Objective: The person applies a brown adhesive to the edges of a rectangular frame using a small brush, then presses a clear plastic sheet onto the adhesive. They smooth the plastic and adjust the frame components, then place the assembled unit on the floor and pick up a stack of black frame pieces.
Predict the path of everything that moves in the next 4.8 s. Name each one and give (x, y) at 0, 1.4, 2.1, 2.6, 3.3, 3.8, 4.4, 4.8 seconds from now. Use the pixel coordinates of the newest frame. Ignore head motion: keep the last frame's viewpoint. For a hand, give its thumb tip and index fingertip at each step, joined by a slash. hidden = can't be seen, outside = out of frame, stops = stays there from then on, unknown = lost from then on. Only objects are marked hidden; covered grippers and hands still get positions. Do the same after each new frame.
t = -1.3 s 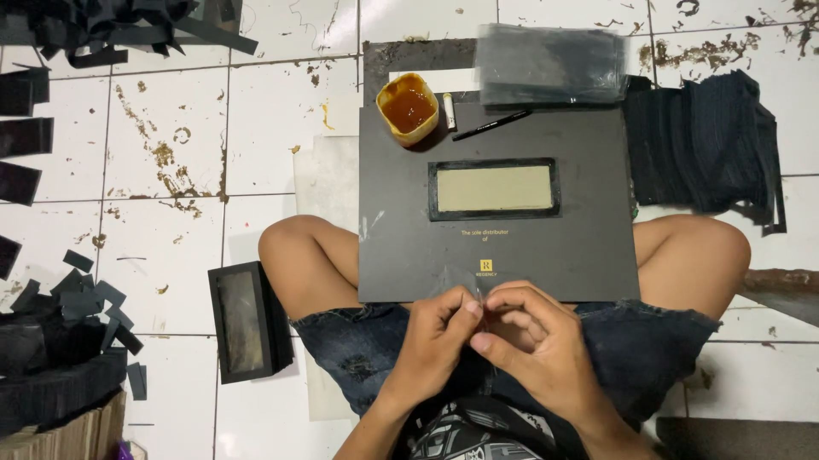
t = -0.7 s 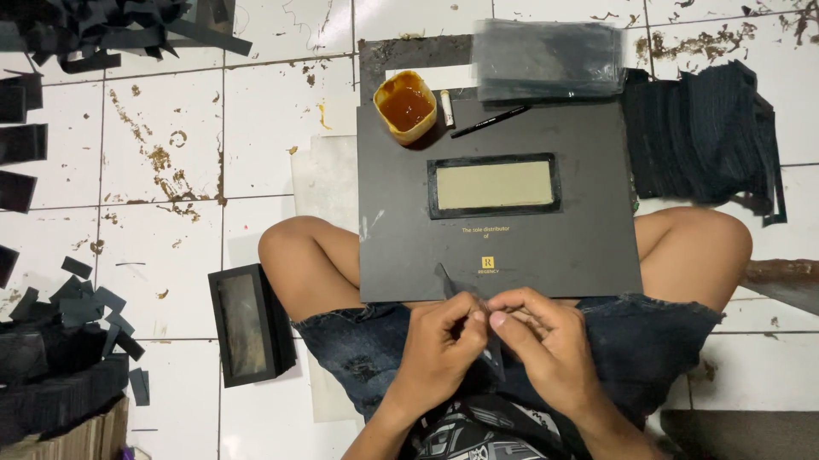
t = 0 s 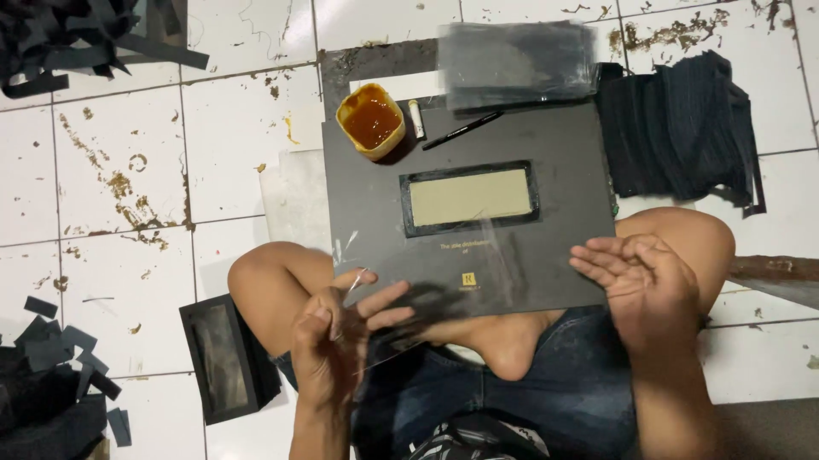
clear plastic sheet: (525, 262) (549, 237) (482, 190) (474, 190) (473, 191) (471, 192) stops
left hand: (324, 306)/(337, 331) (481, 229)/(491, 232) (427, 204)/(430, 200) (421, 198)/(422, 195) (420, 198)/(422, 194) (412, 199)/(414, 195) (404, 204)/(407, 213) (405, 205)/(407, 213)
right hand: (646, 248)/(625, 249) (653, 211)/(638, 213) (552, 178)/(548, 186) (540, 180)/(547, 194) (539, 195)/(534, 175) (534, 201)/(531, 180) stops

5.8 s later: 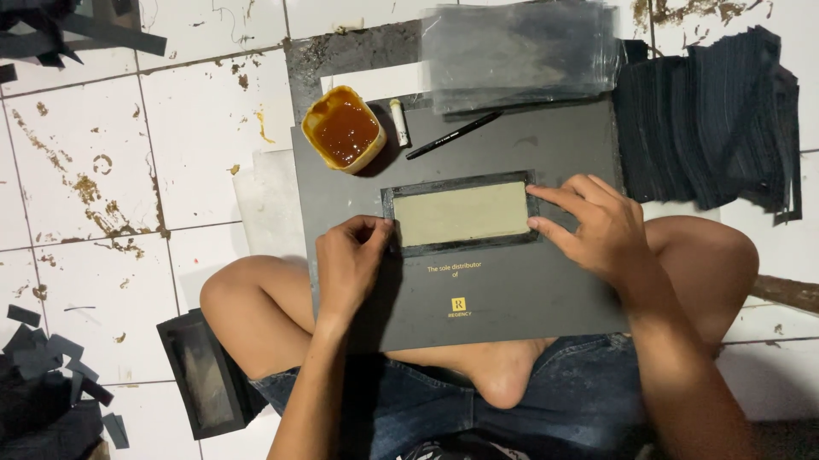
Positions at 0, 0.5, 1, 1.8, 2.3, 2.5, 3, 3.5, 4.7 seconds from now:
left hand: (385, 223)/(390, 229) (387, 224)/(387, 233) (388, 225)/(386, 234) (390, 226)/(386, 236) (388, 227)/(384, 189) (390, 226)/(391, 194) (393, 228)/(400, 198) (389, 219)/(397, 196) (380, 194)/(365, 198)
right hand: (532, 219)/(533, 194) (531, 217)/(534, 194) (533, 217)/(533, 192) (535, 217)/(536, 193) (535, 218)/(534, 193) (540, 222)/(536, 189) (502, 209)/(489, 186) (495, 203)/(488, 176) (410, 268)/(378, 233)

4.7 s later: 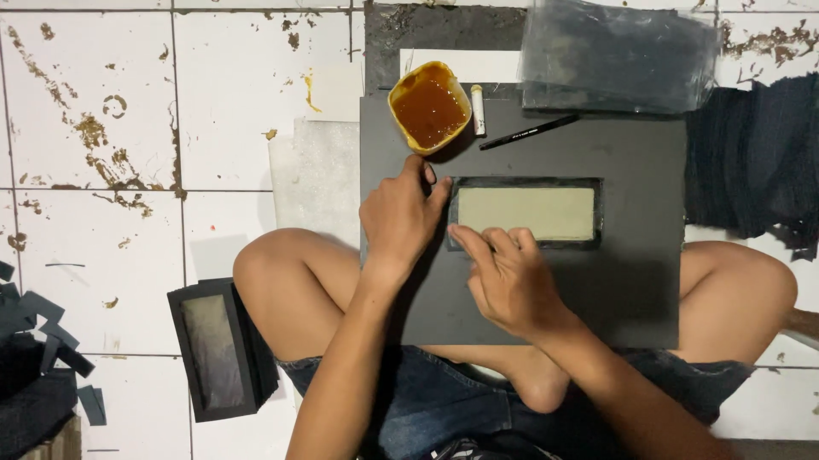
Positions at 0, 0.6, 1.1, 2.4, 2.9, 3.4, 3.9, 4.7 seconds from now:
left hand: (445, 183)/(425, 185) (462, 234)/(454, 197) (464, 237)/(457, 197) (456, 212)/(465, 185) (453, 209)/(462, 181) (466, 216)/(462, 181) stops
right hand: (475, 264)/(450, 223) (484, 286)/(490, 236) (531, 280)/(547, 231) (493, 232)/(507, 176) (589, 218)/(595, 174) (607, 218)/(628, 176) (599, 190)/(656, 143) (604, 177)/(660, 138)

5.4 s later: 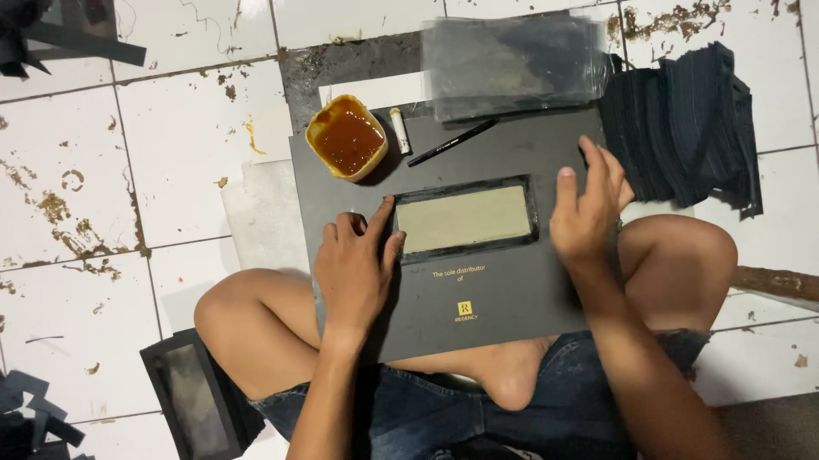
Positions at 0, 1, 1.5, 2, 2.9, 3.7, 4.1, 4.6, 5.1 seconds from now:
left hand: (403, 233)/(391, 199) (391, 233)/(379, 212) (392, 231)/(378, 212) (391, 231)/(375, 209) (390, 232)/(374, 209) (451, 232)/(447, 199) (503, 210)/(516, 182) (502, 214)/(518, 185) (463, 180)/(477, 163)
right hand: (564, 172)/(579, 141) (536, 203)/(549, 179) (543, 195)/(553, 168) (539, 222)/(522, 203) (588, 208)/(583, 246) (536, 217)/(523, 203) (540, 228)/(520, 209) (543, 262)/(526, 238) (563, 242)/(564, 268)

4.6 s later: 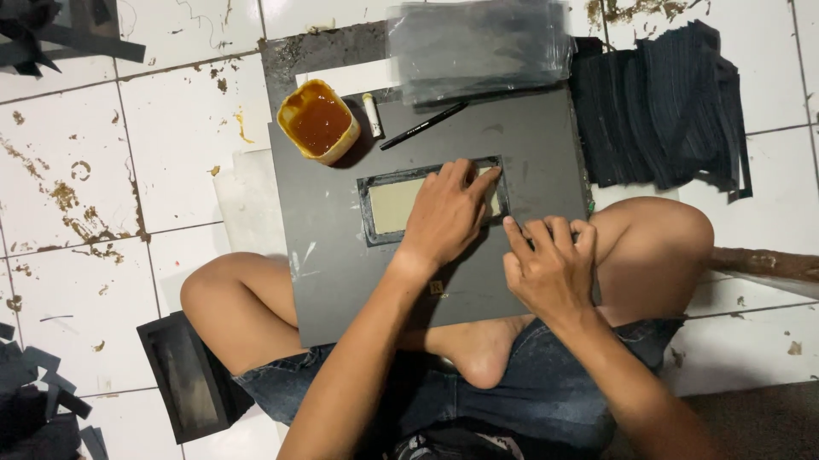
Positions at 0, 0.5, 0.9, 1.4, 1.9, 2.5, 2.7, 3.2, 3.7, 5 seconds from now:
left hand: (482, 200)/(498, 170) (434, 163)/(449, 146) (336, 211)/(358, 183) (340, 197)/(362, 183) (334, 205)/(355, 176) (359, 200)/(354, 196) (357, 203)/(353, 200) (350, 201)/(346, 196) (352, 195)/(348, 195) (360, 184)/(363, 189)
right hand: (523, 247)/(504, 222) (540, 225)/(543, 252) (429, 236)/(405, 218) (379, 247)/(361, 224) (402, 276)/(376, 261) (512, 215)/(507, 187) (479, 206)/(489, 165) (393, 222)/(398, 166) (393, 221)/(398, 166) (388, 251)/(410, 160)

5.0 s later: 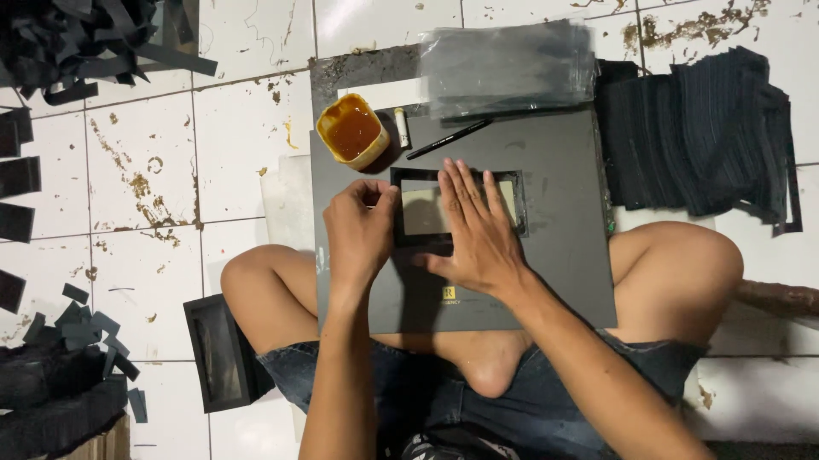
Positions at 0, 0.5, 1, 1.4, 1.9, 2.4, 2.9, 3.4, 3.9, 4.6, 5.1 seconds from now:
clear plastic sheet: (454, 207) (506, 211) (502, 223) (499, 235) (425, 266) (451, 273) (451, 263) (451, 263) (451, 263) (451, 263) (453, 282)
black rectangular frame: (454, 207) (506, 211) (596, 180) (499, 235) (425, 266) (451, 273) (451, 263) (451, 263) (451, 263) (451, 263) (453, 282)
left hand: (389, 191)/(392, 196) (483, 192)/(483, 197) (586, 196)/(577, 199) (476, 236)/(479, 230) (336, 274)/(333, 268) (366, 305)/(379, 288) (386, 287)/(392, 274) (398, 260)/(407, 236) (476, 239)/(502, 220) (389, 245)/(394, 233) (389, 267)/(392, 256)
right hand: (411, 256)/(438, 172) (510, 212)/(534, 170) (546, 215)/(585, 184) (573, 271)/(595, 189) (522, 273)/(518, 257) (546, 270)/(525, 270) (523, 270)/(521, 247) (520, 273)/(518, 246) (524, 291)/(521, 243) (516, 297)/(526, 252) (519, 289)/(535, 249)

